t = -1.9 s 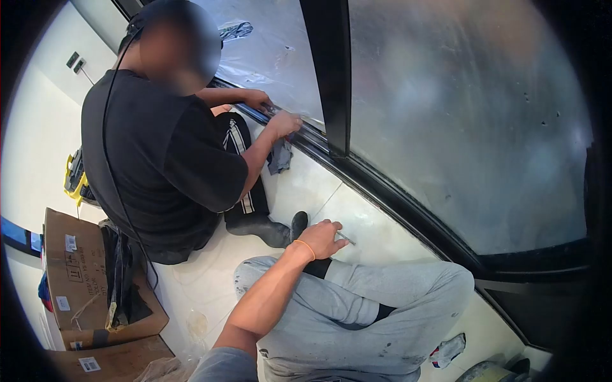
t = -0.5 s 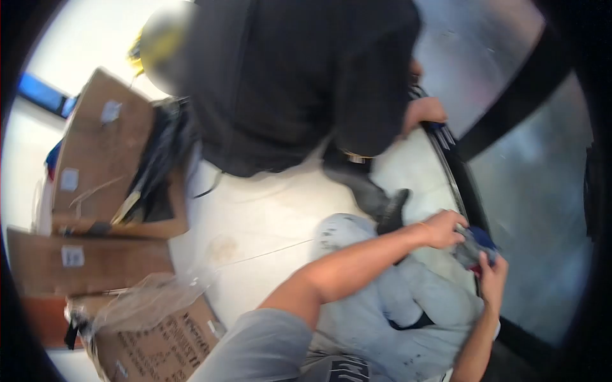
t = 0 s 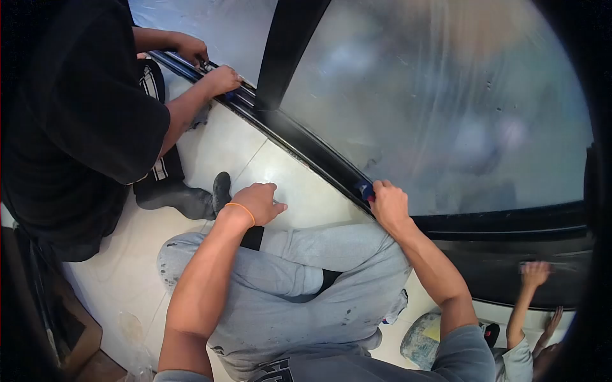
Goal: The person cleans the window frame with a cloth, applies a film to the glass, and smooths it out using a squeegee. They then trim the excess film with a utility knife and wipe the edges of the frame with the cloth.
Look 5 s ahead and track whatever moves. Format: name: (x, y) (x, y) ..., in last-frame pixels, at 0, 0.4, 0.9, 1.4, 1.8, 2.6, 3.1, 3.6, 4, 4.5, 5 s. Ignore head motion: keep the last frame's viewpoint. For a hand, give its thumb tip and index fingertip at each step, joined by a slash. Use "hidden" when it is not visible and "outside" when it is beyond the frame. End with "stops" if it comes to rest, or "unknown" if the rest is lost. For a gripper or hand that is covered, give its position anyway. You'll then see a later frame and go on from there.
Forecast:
gray, navy and red cloth: (366, 192) (353, 194) (333, 177) (249, 116) (303, 149) (368, 198) (369, 192) (364, 191) (366, 187) (347, 183) (337, 184)
left hand: (284, 208)/(270, 190) (282, 205)/(269, 193) (287, 209)/(274, 197) (281, 208)/(266, 213) (280, 198)/(266, 190) (266, 199)/(258, 194) (277, 215)/(267, 206) (281, 218)/(271, 208) (275, 216)/(263, 203) (288, 216)/(276, 202) (287, 216)/(279, 196)
right hand: (375, 196)/(378, 191) (362, 197)/(365, 199) (338, 185)/(338, 182) (256, 121)/(254, 114) (322, 162)/(313, 144) (380, 198)/(373, 190) (380, 194)/(374, 187) (375, 192)/(371, 185) (377, 194)/(374, 184) (353, 193)/(352, 193) (337, 194)/(338, 190)

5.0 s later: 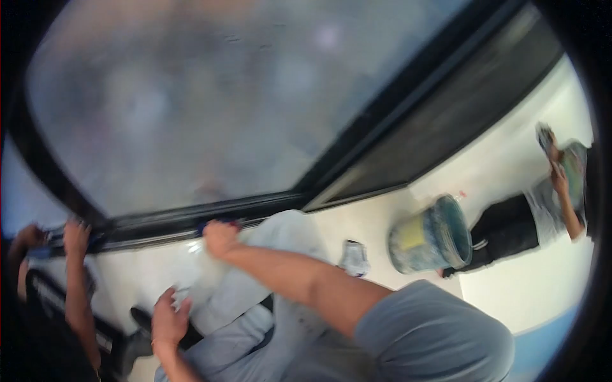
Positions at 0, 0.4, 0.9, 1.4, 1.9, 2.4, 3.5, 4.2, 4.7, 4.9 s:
gray, navy and red cloth: (207, 228) (208, 224) (215, 225) (143, 238) (189, 234) hidden (89, 256) (202, 228) (227, 215) hidden
left hand: (189, 302)/(173, 290) (184, 305)/(169, 294) (193, 306)/(175, 297) (193, 306)/(181, 305) (192, 305)/(179, 302) (193, 307)/(180, 304) (171, 309)/(168, 304) (180, 307)/(171, 301) stops
right hand: (214, 236)/(213, 231) (215, 228)/(215, 230) (218, 231)/(220, 229) (139, 246)/(139, 244) (204, 232)/(197, 226) (235, 219)/(237, 220) (99, 251)/(96, 249) (202, 222)/(200, 210) (237, 217)/(237, 214) (237, 222)/(239, 222)

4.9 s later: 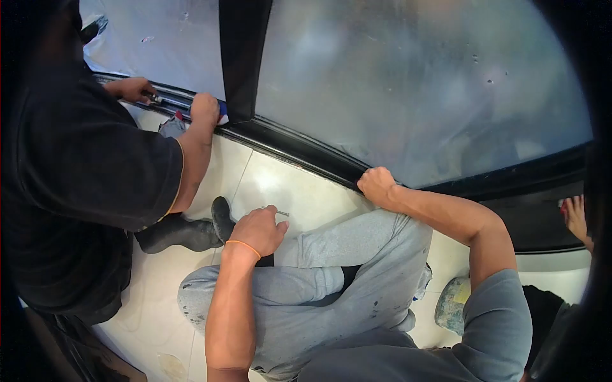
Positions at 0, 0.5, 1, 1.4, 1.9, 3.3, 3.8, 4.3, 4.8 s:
gray, navy and red cloth: hidden hidden hidden (312, 177) (248, 143) (362, 190) (255, 141) (231, 153) outside
left hand: (283, 223)/(271, 216) (289, 222)/(274, 214) (285, 216)/(269, 210) (287, 219)/(269, 211) (283, 222)/(268, 211) (284, 224)/(273, 213) (254, 216)/(254, 212) (254, 216)/(247, 218) (252, 215)/(249, 218)
right hand: (370, 188)/(369, 189) (351, 187)/(351, 187) (240, 137)/(240, 133) (313, 168)/(314, 170) (259, 139)/(262, 142) (355, 184)/(367, 186) (247, 139)/(255, 142) (238, 152)/(237, 150) outside

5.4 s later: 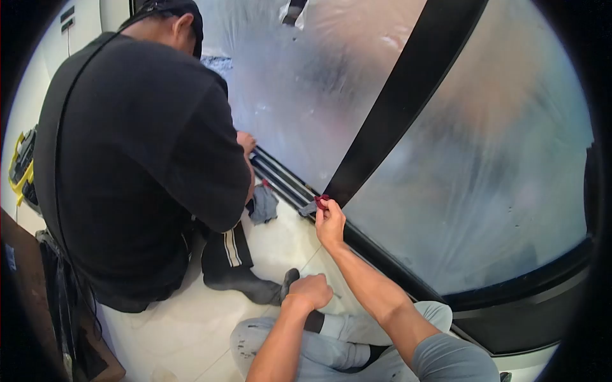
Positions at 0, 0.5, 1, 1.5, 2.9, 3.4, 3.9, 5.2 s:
gray, navy and red cloth: (315, 205) outside outside (303, 201) (337, 269) (339, 276) (325, 272) (284, 290)
left hand: (327, 288)/(319, 287) (328, 288)/(321, 285) (329, 288)/(319, 285) (323, 259)/(311, 252) (325, 259)/(332, 256) (341, 271)/(344, 269) (332, 258)/(332, 262) (276, 272)/(279, 274)

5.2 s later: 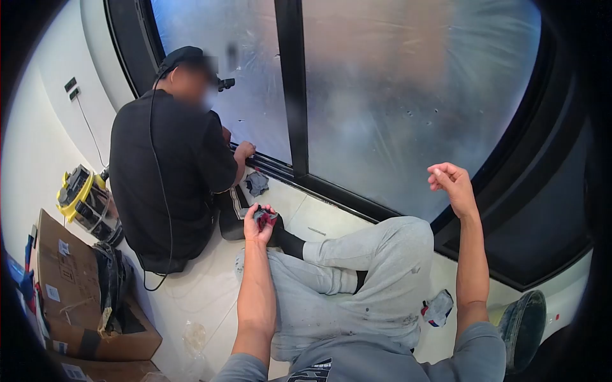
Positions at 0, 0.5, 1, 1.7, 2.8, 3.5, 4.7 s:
gray, navy and red cloth: (265, 217) (271, 222) (277, 212) (476, 212) hidden hidden hidden
left hand: (256, 204)/(260, 206) (269, 209)/(271, 211) (273, 204)/(282, 206) (365, 187)/(376, 197) (352, 210)/(356, 221) stops
right hand: (434, 170)/(428, 173) (385, 190)/(383, 193) (322, 224)/(322, 219) (469, 214)/(469, 218) outside outside outside

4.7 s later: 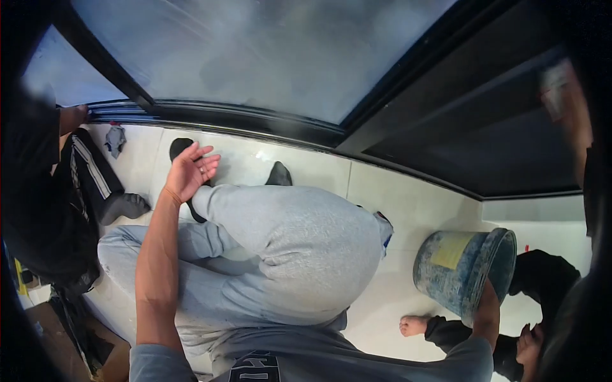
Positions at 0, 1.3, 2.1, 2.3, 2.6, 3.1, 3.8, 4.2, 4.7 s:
left hand: (194, 142)/(212, 149) (197, 142)/(209, 149) (196, 142)/(210, 149) (196, 142)/(210, 150) (196, 143)/(211, 149) (198, 143)/(211, 150) (197, 143)/(211, 150) (200, 142)/(213, 149) (206, 140)/(218, 144)
right hand: (406, 320)/(409, 322) (311, 242)/(316, 241) (290, 224)/(294, 223) (288, 222)/(291, 221) (286, 220)/(289, 219) (285, 217)/(287, 216) (287, 213)/(288, 212) (336, 223)/(337, 221) (499, 268)/(504, 260)

